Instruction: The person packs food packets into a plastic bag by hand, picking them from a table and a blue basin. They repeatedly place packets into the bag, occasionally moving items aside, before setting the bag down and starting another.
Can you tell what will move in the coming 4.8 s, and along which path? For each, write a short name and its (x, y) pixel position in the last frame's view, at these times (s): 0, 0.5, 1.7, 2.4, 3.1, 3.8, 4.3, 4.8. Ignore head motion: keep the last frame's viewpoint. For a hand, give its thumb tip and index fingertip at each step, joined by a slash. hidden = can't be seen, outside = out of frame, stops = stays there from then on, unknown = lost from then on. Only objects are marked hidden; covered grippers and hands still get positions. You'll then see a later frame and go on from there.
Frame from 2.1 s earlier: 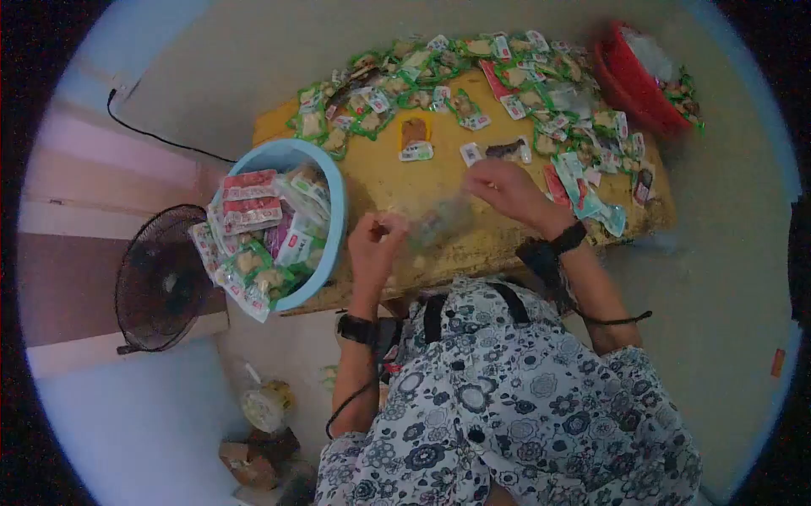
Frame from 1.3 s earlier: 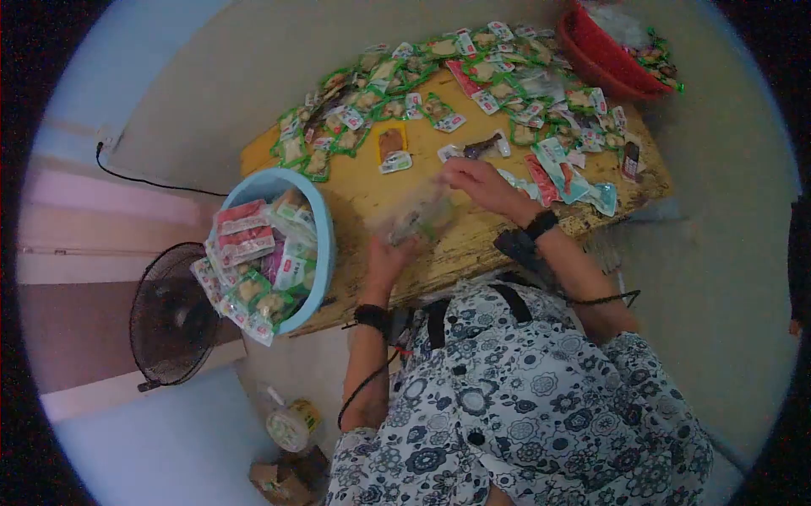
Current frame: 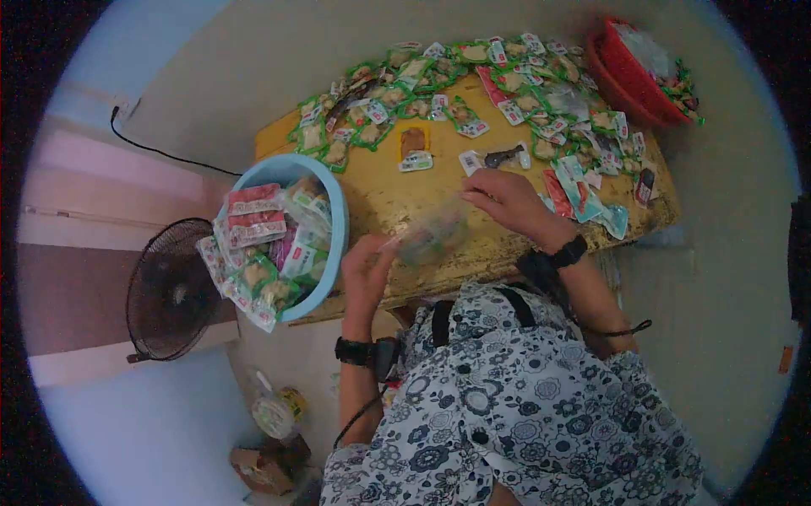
filled clear bag of green snack packets: (430, 233) (435, 229) (434, 235) (424, 243) (435, 232) (447, 225) (427, 238) (441, 226)
left hand: (394, 247)/(392, 243) (420, 234)/(414, 216) (387, 259)/(389, 249) (394, 257)/(391, 249) (387, 257)/(388, 246) (420, 238)/(420, 225) (408, 242)/(404, 233) (404, 245)/(398, 235)
right hand: (470, 197)/(471, 189) (475, 206)/(472, 197) (485, 209)/(483, 201) (451, 223)/(449, 214) (485, 205)/(480, 197) (483, 207)/(479, 198) (440, 232)/(431, 215) (484, 203)/(480, 194)

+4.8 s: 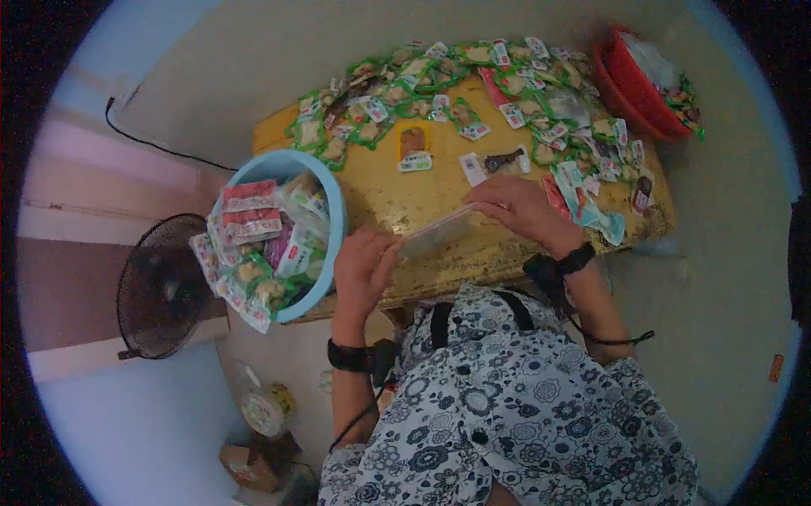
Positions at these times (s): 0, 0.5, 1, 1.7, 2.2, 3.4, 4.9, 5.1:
filled clear bag of green snack packets: (436, 231) (427, 229) (423, 222) (439, 210) (459, 220) (260, 216) stops
left hand: (399, 249)/(393, 239) (390, 245)/(396, 232) (393, 241)/(398, 235) (429, 233)/(423, 198) (435, 247)/(433, 241) (235, 220)/(230, 218) (436, 279)/(437, 265) (428, 278)/(428, 266)
right hand: (479, 210)/(475, 200) (465, 207)/(454, 200) (469, 207)/(465, 211) (454, 204)/(466, 205) (468, 205)/(472, 209) (494, 235)/(494, 238) (506, 307)/(495, 295) (502, 307)/(491, 299)

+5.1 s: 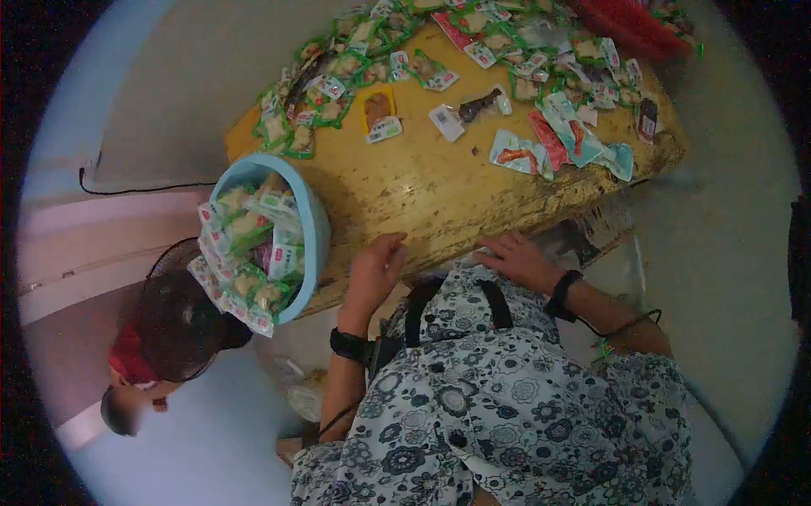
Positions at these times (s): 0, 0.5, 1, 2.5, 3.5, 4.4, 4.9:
clear plastic bag: hidden hidden (483, 257) (409, 238) (397, 247) (406, 226) (407, 224)
left hand: (403, 252)/(401, 238) (416, 258)/(415, 245) (467, 264)/(465, 238) (379, 252)/(386, 237) (414, 230)/(407, 231) (426, 218)/(428, 220) (426, 214)/(429, 212)
right hand: (499, 263)/(485, 256) (497, 261)/(491, 252) (496, 245)/(493, 242) (426, 206)/(419, 186) (418, 211)/(417, 212) (436, 215)/(438, 216) (431, 217)/(433, 208)

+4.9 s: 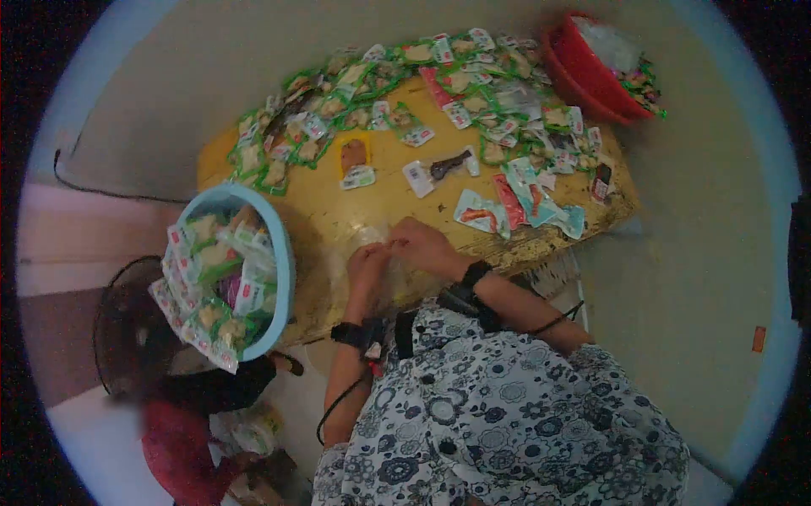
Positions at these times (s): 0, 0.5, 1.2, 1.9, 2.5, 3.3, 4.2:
clear plastic bag: (367, 257) (386, 263) (358, 265) (365, 271) (363, 260) (361, 277) (367, 277)
green snack packet: hidden hidden hidden (464, 170) (402, 255) (354, 278) (354, 280)
left hand: (384, 250)/(385, 249) (390, 263)/(394, 262) (376, 263)/(380, 261) (376, 263)/(379, 263) (374, 260)/(375, 259) (390, 270)/(392, 263) (396, 274)/(398, 273)
right hand: (393, 250)/(394, 243) (411, 248)/(406, 239) (498, 135)/(509, 141) (490, 173)/(490, 171) (419, 251)/(425, 246) (392, 274)/(388, 269) (399, 273)/(398, 265)

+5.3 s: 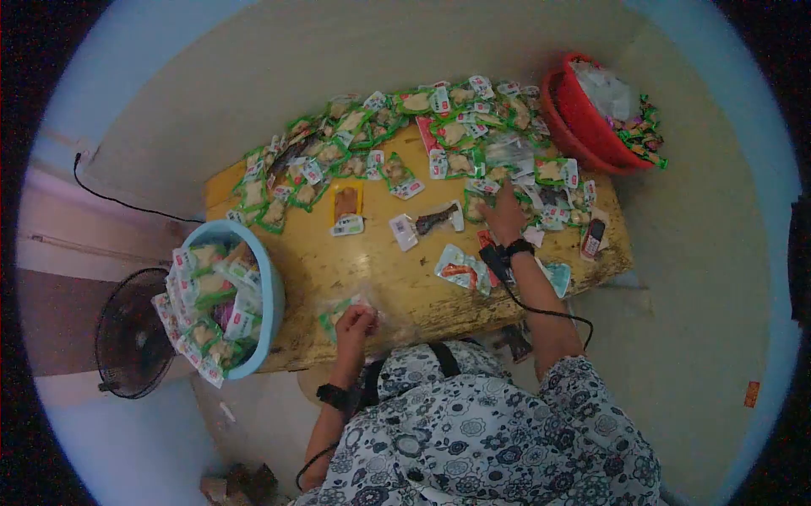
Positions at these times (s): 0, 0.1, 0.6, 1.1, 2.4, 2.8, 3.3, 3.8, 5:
clear plastic bag: (361, 316) (363, 316) (360, 317) (346, 319) (352, 321) (372, 327) (372, 322) (380, 311) (352, 291)
green snack packet: (342, 315) (344, 315) (341, 317) (331, 320) (335, 321) (357, 316) (354, 308) (363, 294) (333, 282)
green snack packet: (478, 201) (478, 201) (480, 210) (435, 269) (372, 323) (374, 326) (373, 323) (377, 315) (356, 305)
left hand: (370, 311)/(370, 316) (372, 311)/(373, 316) (370, 312)/(372, 318) (365, 309)/(365, 314) (389, 318)/(384, 309) (340, 314)/(330, 305) (344, 331)/(353, 323) (355, 318)/(362, 319) (345, 319)/(343, 307)
right hand: (480, 205)/(508, 180) (477, 207)/(508, 181) (484, 208)/(487, 209) (448, 274)/(449, 258) (389, 331)/(383, 324) (390, 322)/(400, 323) (398, 325)/(393, 319) (405, 318)/(404, 311) (371, 276)/(377, 278)

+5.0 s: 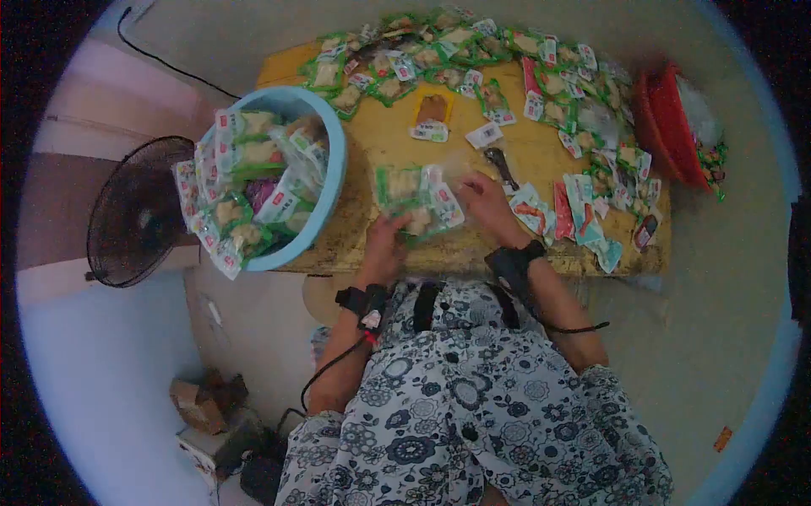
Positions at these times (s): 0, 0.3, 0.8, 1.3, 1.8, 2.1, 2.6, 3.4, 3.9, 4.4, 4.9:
clear plastic bag: (428, 200) (429, 209) (431, 208) (429, 212) (429, 216) (430, 216) (427, 208) (428, 209) (421, 207) (420, 201) (420, 201)
green snack packet: (428, 216) (424, 222) (424, 220) (417, 220) (414, 222) (414, 224) (409, 215) (411, 215) (408, 214) (396, 216) (396, 216)
green snack packet: (579, 142) (579, 142) (579, 142) (579, 142) (579, 142) (579, 142) (579, 142) (580, 144) (564, 146) (485, 191) (457, 226)
left hand: (411, 229)/(410, 215) (398, 234)/(396, 228) (387, 219)/(381, 200) (409, 205)/(411, 191) (409, 218)/(415, 187) (411, 217)/(414, 193) (415, 218)/(422, 199) (416, 225)/(429, 203) (415, 224)/(423, 204) (467, 195)/(486, 200) (446, 216)/(445, 207)
right hand: (456, 187)/(459, 192) (475, 203)/(480, 208) (464, 213)/(468, 209) (447, 236)/(445, 234) (462, 226)/(462, 224) (465, 230)/(465, 226) (514, 219)/(514, 215) (590, 163)/(592, 141) (580, 145)/(580, 141) (516, 205)/(505, 197) (477, 230)/(473, 227)

